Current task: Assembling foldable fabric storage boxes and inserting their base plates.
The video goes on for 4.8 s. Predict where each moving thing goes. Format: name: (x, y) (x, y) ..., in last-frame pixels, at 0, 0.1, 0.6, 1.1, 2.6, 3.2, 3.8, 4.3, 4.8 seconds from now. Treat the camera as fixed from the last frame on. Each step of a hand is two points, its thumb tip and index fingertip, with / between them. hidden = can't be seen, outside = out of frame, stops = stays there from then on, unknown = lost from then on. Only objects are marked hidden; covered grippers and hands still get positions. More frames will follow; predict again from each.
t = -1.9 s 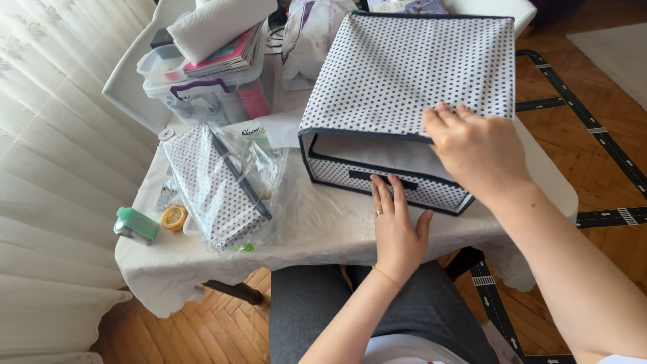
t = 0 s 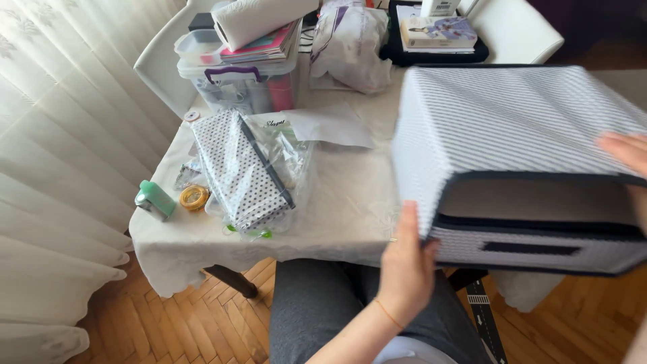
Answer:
polka-dot fabric outer box: (521, 162) (498, 152) (452, 116) (464, 116) (497, 82) (538, 95) (492, 88) (466, 72) (462, 67)
polka-dot fabric drawer: (531, 248) (498, 233) (443, 186) (459, 185) (461, 124) (501, 106) (471, 99) (471, 51) (471, 51)
grey base plate with dark trim: (531, 202) (493, 188) (429, 156) (449, 161) (472, 114) (514, 124) (472, 112) (452, 109) (439, 92)
clear plastic lid: hidden hidden hidden hidden hidden (406, 82) (380, 22) (368, 26) (368, 26)
left hand: (438, 245)/(412, 203) (406, 231)/(384, 193) (363, 181)/(358, 158) (365, 181)/(358, 156) (390, 114)/(389, 110) (390, 94)/(385, 93) (362, 41)/(368, 42) (414, 140)/(410, 131) (378, 120)/(366, 104)

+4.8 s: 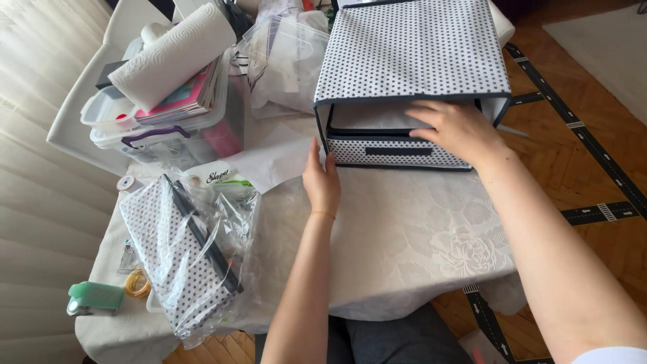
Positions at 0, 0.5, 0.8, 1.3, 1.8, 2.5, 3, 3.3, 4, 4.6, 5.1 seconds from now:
polka-dot fabric outer box: (412, 76) (417, 69) (413, 72) (420, 92) (406, 148) (419, 160) stops
grey base plate with dark trim: (389, 118) (402, 109) (404, 120) (435, 231) (434, 300) (419, 246) (222, 325) outside (138, 260) (191, 258) (191, 258)
polka-dot fabric drawer: (178, 255) (178, 255) (178, 255) (178, 255) (178, 255) (178, 255) (201, 259) (217, 261) (256, 267) (259, 267) (252, 265)
clear plastic bag: (200, 253) (200, 253) (200, 253) (200, 253) (200, 253) (200, 253) (200, 253) (200, 253) (288, 258) (291, 283) (328, 285)
left hand: (331, 155)/(313, 140) (335, 152)/(330, 143) (325, 154)/(323, 154) (327, 203)/(322, 195) (329, 246)/(322, 233) (323, 272)/(320, 251) outside outside (225, 262)/(188, 239) (277, 307)/(214, 296) (223, 323)/(226, 313)
right hand: (411, 135)/(410, 112) (412, 119)/(402, 105) (404, 136)/(392, 129) (442, 298)/(431, 280) (433, 338)/(423, 327) (412, 322)/(402, 299) outside/(415, 360) (273, 241)/(291, 215) (317, 263)/(333, 272) (326, 314)/(322, 305) (393, 265)/(394, 267)

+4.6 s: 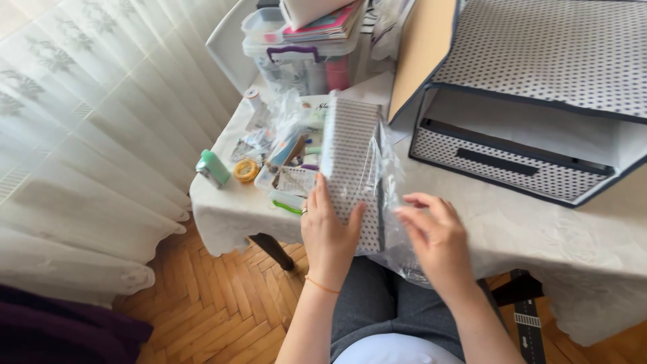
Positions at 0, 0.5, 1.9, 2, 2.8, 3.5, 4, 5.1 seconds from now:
polka-dot fabric drawer: (352, 172) (344, 170) (423, 165) (436, 164) (412, 143) (391, 174) (397, 206) outside
clear plastic bag: (379, 187) (406, 202) (380, 200) (404, 199) (401, 168) (421, 99) (428, 141) (561, 230)
left hand: (360, 202)/(318, 174) (311, 203)/(313, 199) (368, 114)/(385, 105) (370, 124)/(381, 115) (366, 143)/(344, 125) (377, 80)/(386, 39) (371, 161)/(367, 146) (552, 272)/(548, 291)
right hand: (401, 219)/(400, 211) (471, 203)/(469, 208) (520, 169)/(480, 136) (540, 156)/(500, 114) (499, 54)/(491, 58) (449, 125)/(462, 101) (455, 168)/(494, 147) outside

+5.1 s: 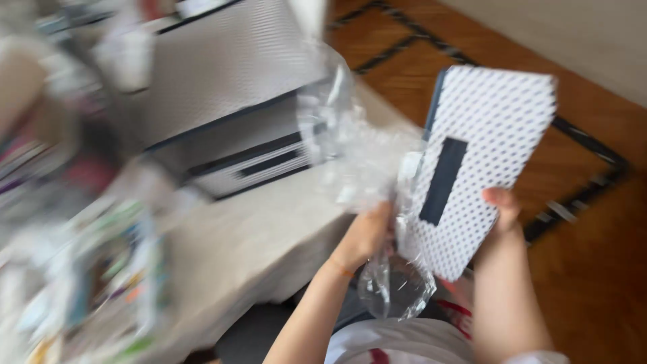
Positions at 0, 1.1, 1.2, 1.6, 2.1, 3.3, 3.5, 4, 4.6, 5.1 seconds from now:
grey base plate with dark trim: (130, 97) (130, 97) (130, 97) (130, 97) (130, 97) (130, 97) (122, 78) outside (198, 270) (198, 246)
polka-dot fabric drawer: (475, 167) (436, 185) (407, 208) (292, 240) (275, 241) (303, 240) (302, 240) (301, 239) (357, 215) (365, 218)
left hand: (386, 206)/(397, 218) (394, 242)/(361, 223) (362, 262)/(339, 245) outside/(166, 323) outside (204, 184)/(182, 176) (179, 106)/(154, 111) (38, 322)/(37, 307) (145, 360)/(154, 346) outside/(186, 362)
right hand: (483, 192)/(457, 162) (474, 195)/(398, 149) (436, 193)/(372, 154) (367, 181)/(336, 157) (323, 174)/(311, 154) (346, 216)/(365, 223) (347, 221)/(366, 228) (341, 219)/(357, 224) (380, 212)/(395, 218) (374, 218)/(390, 226)

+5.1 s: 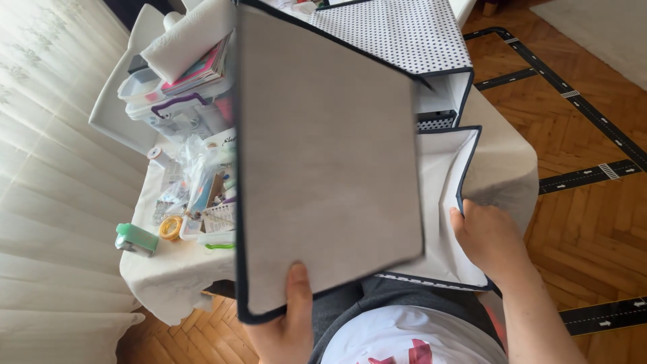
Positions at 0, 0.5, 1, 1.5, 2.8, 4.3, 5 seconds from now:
grey base plate with dark trim: (329, 162) (374, 183) (376, 178) (403, 184) (390, 196) (393, 210) (399, 209)
polka-dot fabric drawer: (443, 207) (464, 202) (464, 203) (475, 199) (400, 205) (403, 203) (400, 196)
left hand: (303, 271)/(287, 250) (344, 268)/(332, 241) (343, 268)/(333, 235) (372, 246)/(369, 228) (314, 218)/(300, 186) (310, 203)/(308, 208) (309, 203)/(307, 206)
right hand: (453, 209)/(465, 223) (481, 205)/(492, 218) (486, 200)/(497, 212) (480, 194)/(491, 209) (392, 210)/(389, 149) (347, 216)/(319, 182) (349, 221)/(323, 189)

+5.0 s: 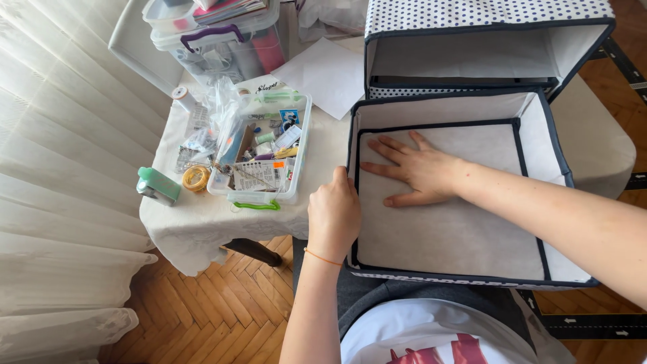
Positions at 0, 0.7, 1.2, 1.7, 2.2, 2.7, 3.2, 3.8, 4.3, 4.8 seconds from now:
grey base plate with dark trim: (447, 200) (438, 194) (430, 208) (415, 197) (402, 201) (408, 189) (410, 197) (408, 202) (410, 202) (433, 214)
polka-dot fabric drawer: (457, 187) (449, 184) (438, 198) (421, 187) (410, 187) (418, 177) (422, 184) (422, 190) (425, 192) (437, 205)
left hand: (350, 180)/(346, 183) (346, 176)/(341, 173) (334, 192)/(329, 187) (402, 163)/(406, 123) (468, 211)/(472, 139) (476, 275)/(473, 175) (389, 251)/(426, 169) (351, 229)/(367, 146) (371, 205)/(366, 141) (418, 279)/(394, 251)
right hand: (388, 204)/(363, 165) (373, 255)/(354, 179) (396, 252)/(386, 191) (494, 291)/(501, 284) (465, 289)/(509, 281) (490, 265)/(516, 261) (493, 264)/(524, 266) (492, 259)/(522, 271) (486, 262)/(521, 272) (529, 290)/(550, 297)

